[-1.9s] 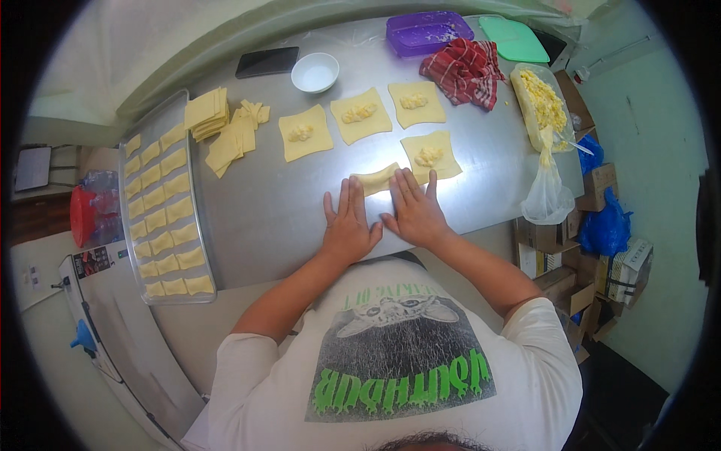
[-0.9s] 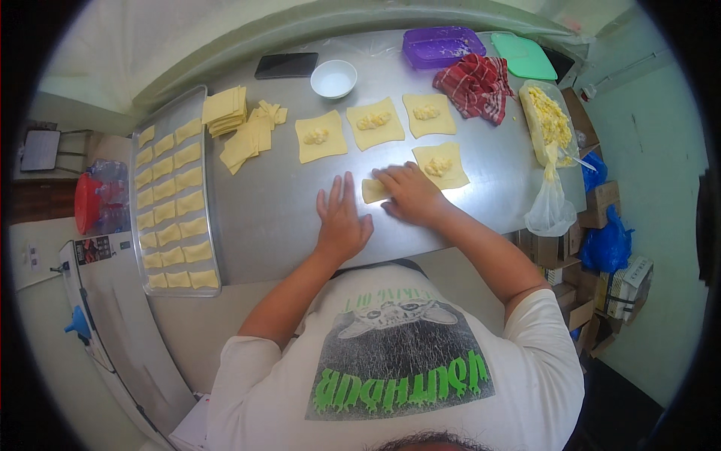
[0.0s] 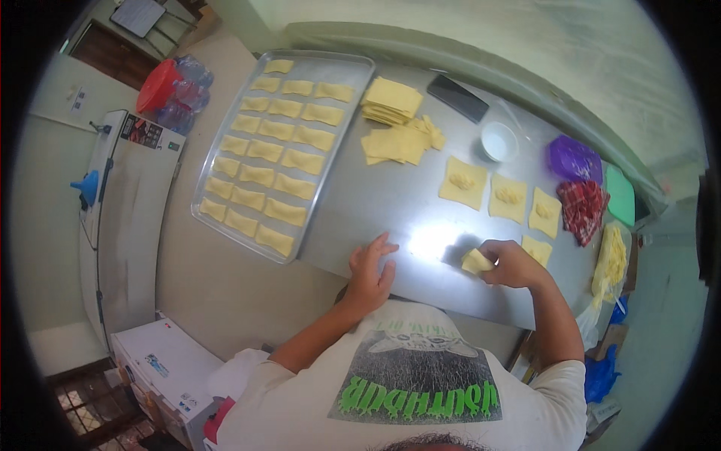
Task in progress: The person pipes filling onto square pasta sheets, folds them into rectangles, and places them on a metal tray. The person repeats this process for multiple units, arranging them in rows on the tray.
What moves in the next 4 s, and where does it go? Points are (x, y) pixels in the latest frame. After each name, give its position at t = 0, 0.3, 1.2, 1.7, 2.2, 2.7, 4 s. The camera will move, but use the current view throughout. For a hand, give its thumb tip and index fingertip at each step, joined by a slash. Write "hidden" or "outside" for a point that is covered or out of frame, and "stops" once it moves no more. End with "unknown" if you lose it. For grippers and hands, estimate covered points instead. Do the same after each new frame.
folded filled pasta rectangle: (478, 263) (306, 113) (292, 64) (286, 68) (279, 64) hidden (195, 313)
left hand: (390, 263)/(386, 238) (334, 252)/(336, 231) (255, 238)/(258, 218) (256, 239)/(259, 219) (257, 238)/(260, 217) (270, 235)/(269, 213) (331, 391)/(320, 377)
right hand: (483, 271)/(479, 256) (403, 155)/(398, 147) (319, 71)/(322, 63) (313, 73)/(314, 66) (317, 75)/(313, 71) (340, 65)/(331, 63) (388, 276)/(366, 275)

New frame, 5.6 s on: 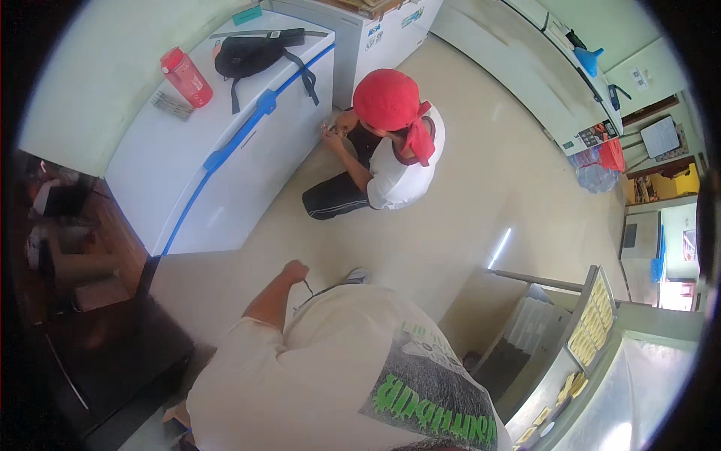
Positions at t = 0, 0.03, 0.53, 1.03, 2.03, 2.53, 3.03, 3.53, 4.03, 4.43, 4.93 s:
left hand: (303, 274)/(299, 276) (307, 271)/(303, 272) (306, 270)/(303, 271) (311, 273)/(306, 273) (318, 271)/(310, 271) (312, 274)/(308, 275) (322, 265)/(323, 263) (431, 298)/(428, 291) (508, 433)/(507, 433) (500, 446)/(497, 446) (500, 446)/(499, 445)

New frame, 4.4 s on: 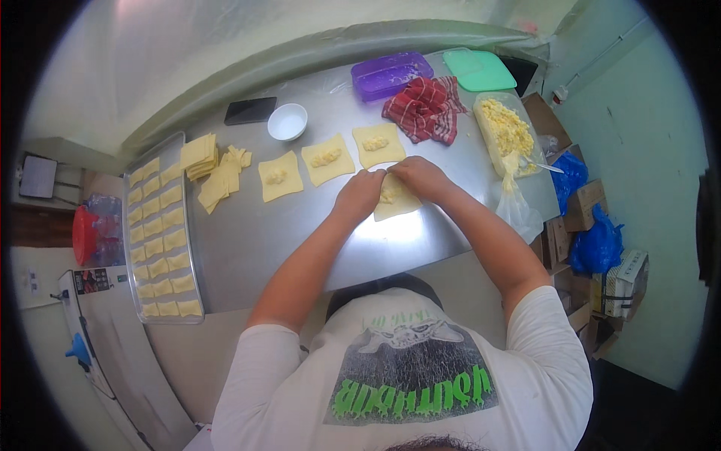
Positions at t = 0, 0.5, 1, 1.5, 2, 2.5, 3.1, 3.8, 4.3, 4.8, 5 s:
left hand: (377, 182)/(380, 178) (377, 180)/(377, 175) (381, 203)/(381, 198) (386, 225)/(391, 215) (396, 244)/(392, 217) (398, 247)/(391, 219) (397, 249)/(382, 221) (392, 236)/(364, 204) (401, 233)/(374, 202) (392, 231)/(362, 202) (362, 244)/(328, 223)
right hand: (402, 176)/(391, 171) (398, 179)/(391, 176) (404, 197)/(397, 195) (408, 218)/(405, 216) (406, 237)/(401, 215) (405, 244)/(400, 213) (412, 241)/(410, 210) (406, 223)/(412, 190) (407, 219)/(414, 185) (410, 212)/(410, 180) (401, 212)/(389, 182)

